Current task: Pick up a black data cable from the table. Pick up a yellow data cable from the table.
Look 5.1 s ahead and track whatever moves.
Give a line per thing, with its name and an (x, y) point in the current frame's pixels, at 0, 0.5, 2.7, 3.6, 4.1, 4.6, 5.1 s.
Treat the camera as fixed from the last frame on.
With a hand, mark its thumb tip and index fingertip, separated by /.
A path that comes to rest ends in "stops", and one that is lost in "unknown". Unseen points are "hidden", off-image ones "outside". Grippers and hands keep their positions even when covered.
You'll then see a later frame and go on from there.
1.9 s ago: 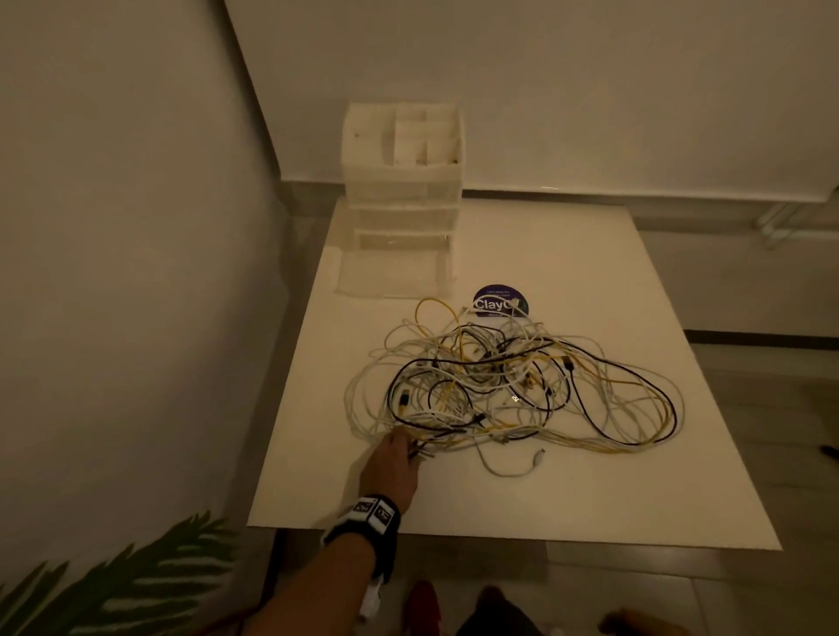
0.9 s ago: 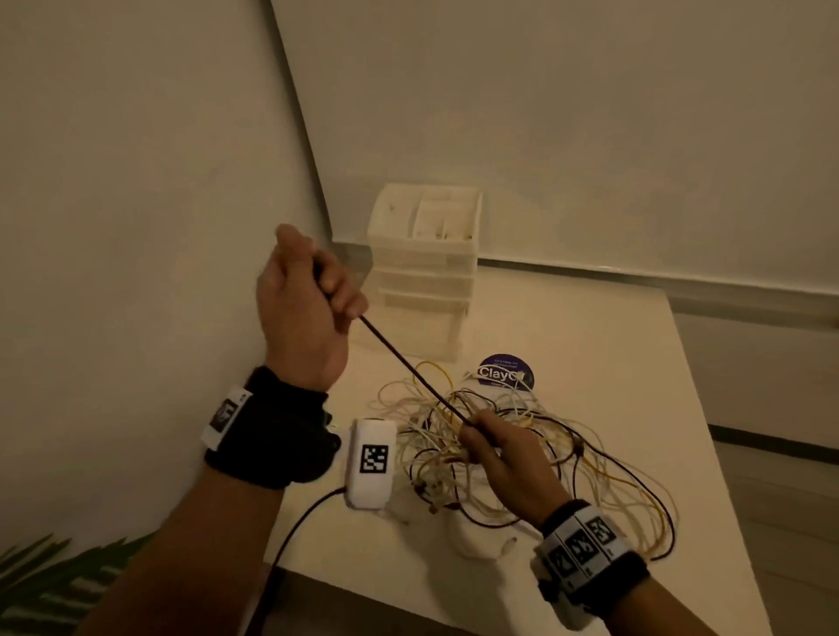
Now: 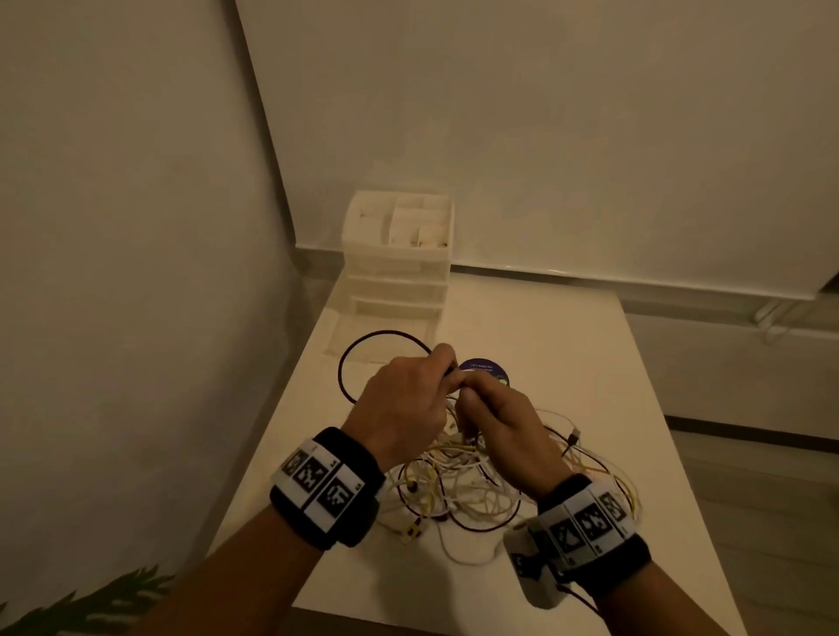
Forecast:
black data cable: (380, 333) (372, 267) (243, 571) (228, 535) (262, 508) (404, 432) (418, 400)
yellow data cable: (413, 382) (413, 382) (413, 382) (413, 382) (430, 422) (491, 377) (444, 336)
left hand: (461, 372)/(452, 381) (339, 239)/(343, 226) (164, 380)/(169, 426) (215, 387)/(233, 437) (278, 361)/(271, 411) (467, 296)/(481, 286) (437, 235)/(458, 270)
right hand: (465, 389)/(442, 387) (470, 403)/(464, 423) outside (402, 531)/(385, 505) (444, 426)/(436, 431) (494, 301)/(486, 318) (449, 367)/(440, 388)

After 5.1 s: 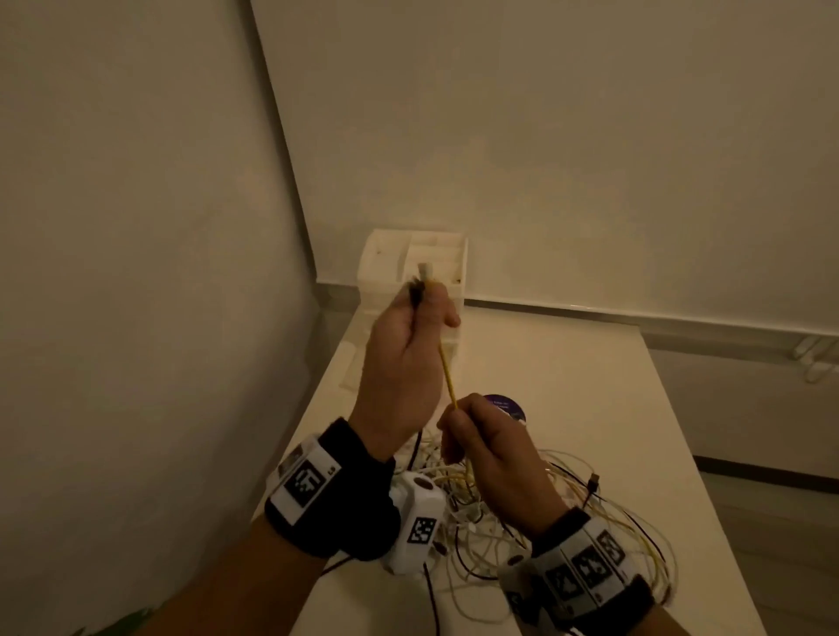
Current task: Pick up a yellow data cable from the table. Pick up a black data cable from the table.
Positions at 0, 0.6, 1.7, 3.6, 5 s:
black data cable: (416, 450) (361, 624) (360, 591) hidden outside
yellow data cable: (448, 380) (382, 403) (376, 257) hidden outside
left hand: (435, 286)/(457, 319) (449, 384)/(458, 359) (317, 293)/(301, 264) unknown
right hand: (453, 412)/(443, 433) (469, 380)/(469, 418) (504, 387)/(486, 409) unknown

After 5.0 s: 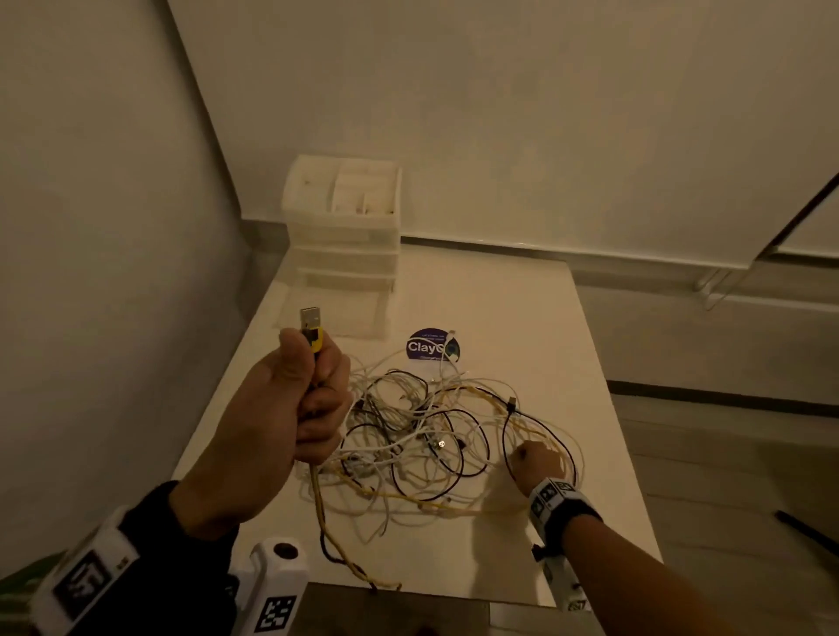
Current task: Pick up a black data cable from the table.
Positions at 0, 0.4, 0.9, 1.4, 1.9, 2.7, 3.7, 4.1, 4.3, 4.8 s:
black data cable: (324, 544) (342, 521) (438, 431) (370, 459) (212, 432) (303, 540) hidden hidden hidden hidden
yellow data cable: (323, 518) (340, 497) (446, 461) (376, 496) (206, 405) (395, 313) hidden hidden hidden hidden
black data cable: (544, 428) (522, 414) (519, 319) (383, 361) (291, 392) (438, 339) hidden hidden hidden hidden
left hand: (286, 331)/(312, 387) (318, 323)/(307, 391) (439, 290)/(455, 323) (387, 309)/(408, 339) (138, 191)/(149, 248) (409, 333)/(411, 343) unknown
right hand: (516, 453)/(516, 461) (510, 439)/(512, 444) (526, 328)/(502, 344) (382, 370)/(371, 387) (385, 447)/(392, 476) (429, 336)/(422, 359) unknown

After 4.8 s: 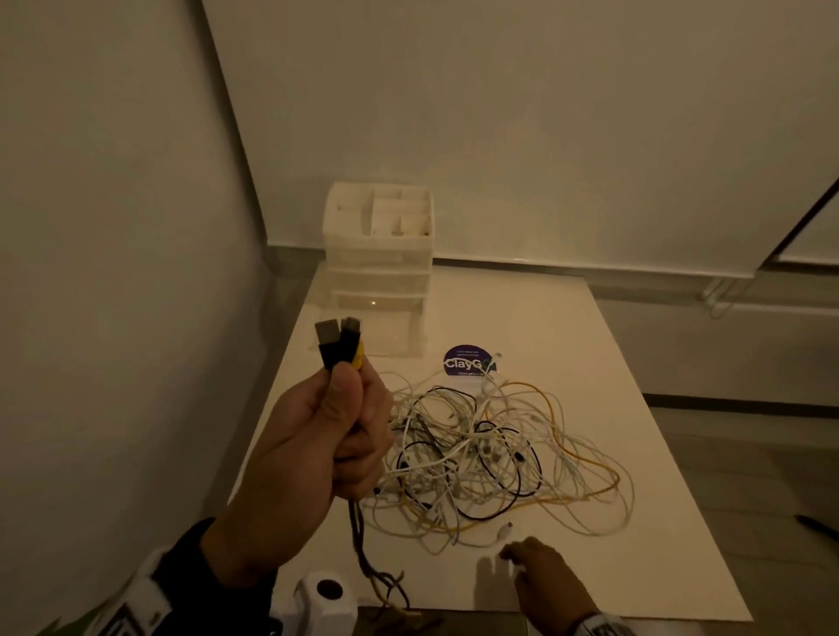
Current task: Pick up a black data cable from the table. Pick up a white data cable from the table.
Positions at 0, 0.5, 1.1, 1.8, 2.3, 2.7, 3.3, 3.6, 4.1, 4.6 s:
black data cable: hidden (357, 510) (477, 411) (526, 416) (441, 343) (444, 531) (452, 512) (450, 487) (429, 491) (453, 501)
yellow data cable: hidden (366, 544) (477, 436) (518, 417) (437, 343) (431, 537) (439, 511) (451, 492) (438, 490) (450, 499)
black data cable: hidden (368, 531) (485, 433) (534, 436) (473, 371) (414, 543) (457, 526) (468, 487) (450, 484) (465, 501)
white data cable: (481, 544) (490, 522) (543, 362) (530, 356) (452, 351) (506, 346) (520, 343) (463, 322) (503, 216) (591, 177)

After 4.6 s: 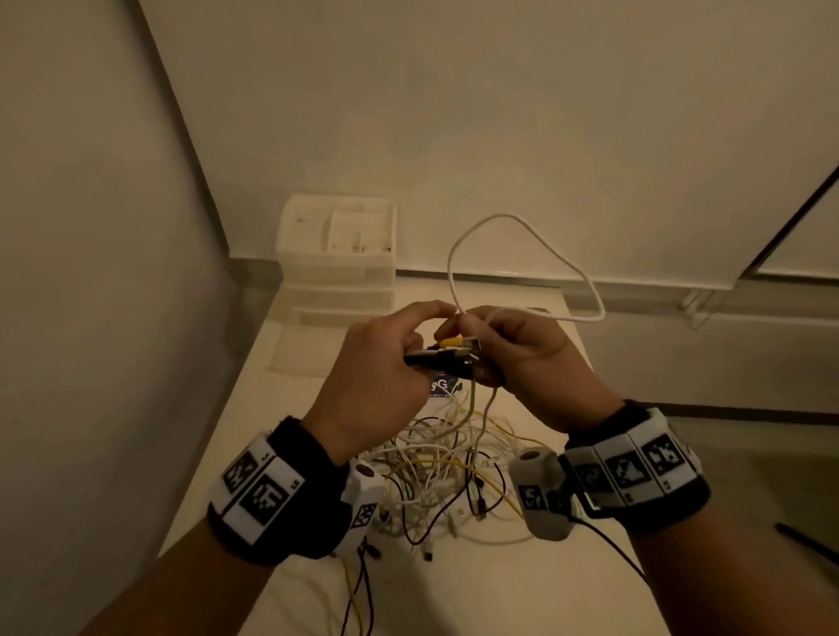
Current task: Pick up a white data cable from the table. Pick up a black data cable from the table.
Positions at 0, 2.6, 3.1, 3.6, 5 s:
black data cable: (354, 593) (166, 577) (252, 634) (268, 606) (366, 482)
yellow data cable: (351, 590) (160, 589) (249, 634) outside (374, 496)
black data cable: (368, 593) (167, 611) outside (272, 630) (389, 488)
white data cable: (518, 220) outside outside outside (375, 478)
black data cable: (446, 509) (446, 509) (446, 509) (446, 509) (461, 402)
left hand: (432, 360)/(461, 308) (250, 383)/(196, 455) (225, 461)/(158, 570) (241, 545)/(202, 541) (397, 331)/(390, 381)

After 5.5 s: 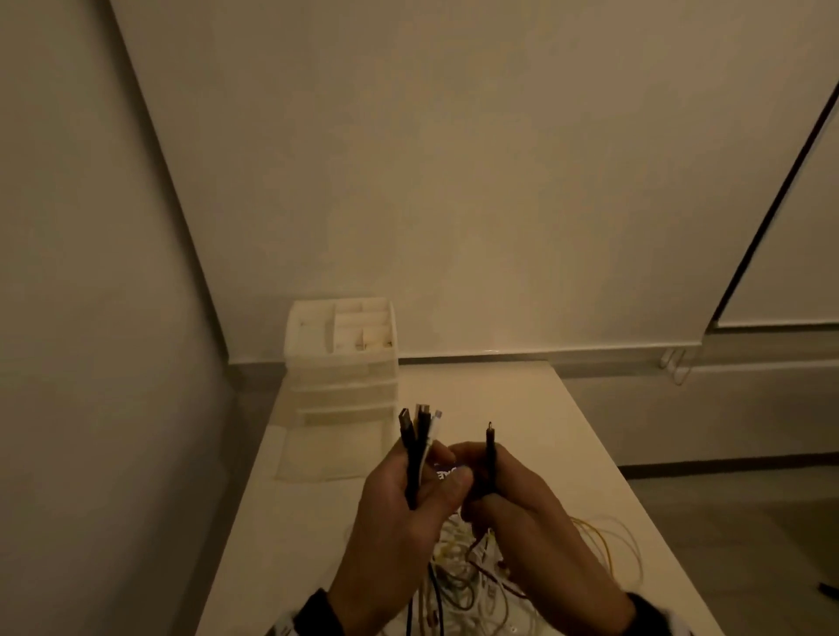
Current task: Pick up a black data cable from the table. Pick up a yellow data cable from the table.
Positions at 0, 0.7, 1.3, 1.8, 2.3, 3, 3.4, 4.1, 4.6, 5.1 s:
black data cable: (410, 610) (484, 608) (381, 544) outside (341, 532) (417, 499) (345, 607) outside outside outside
yellow data cable: (421, 610) (406, 580) (391, 549) (467, 487) (351, 546) (353, 585) (354, 604) outside outside outside
black data cable: (437, 603) (518, 585) (429, 562) (448, 514) (389, 558) (426, 478) (368, 595) outside outside outside
white data cable: (425, 597) (481, 440) (401, 561) (382, 558) (364, 555) (365, 597) (366, 617) outside outside outside
black data cable: (478, 544) (527, 511) (469, 527) (525, 576) (418, 436) (455, 529) (418, 472) outside outside outside
left hand: (468, 472)/(457, 466) (483, 460)/(499, 444) (316, 366)/(332, 423) (485, 497)/(477, 522) (323, 377)/(337, 411) (449, 490)/(455, 482) (379, 440)/(370, 417) (187, 527)/(150, 584) outside (209, 583)/(244, 633)
right hand: (472, 495)/(442, 464) (469, 502)/(504, 479) (462, 561)/(464, 578) (474, 491)/(488, 523) (476, 551)/(482, 572) (451, 459)/(457, 491) (456, 532)/(455, 555) unknown

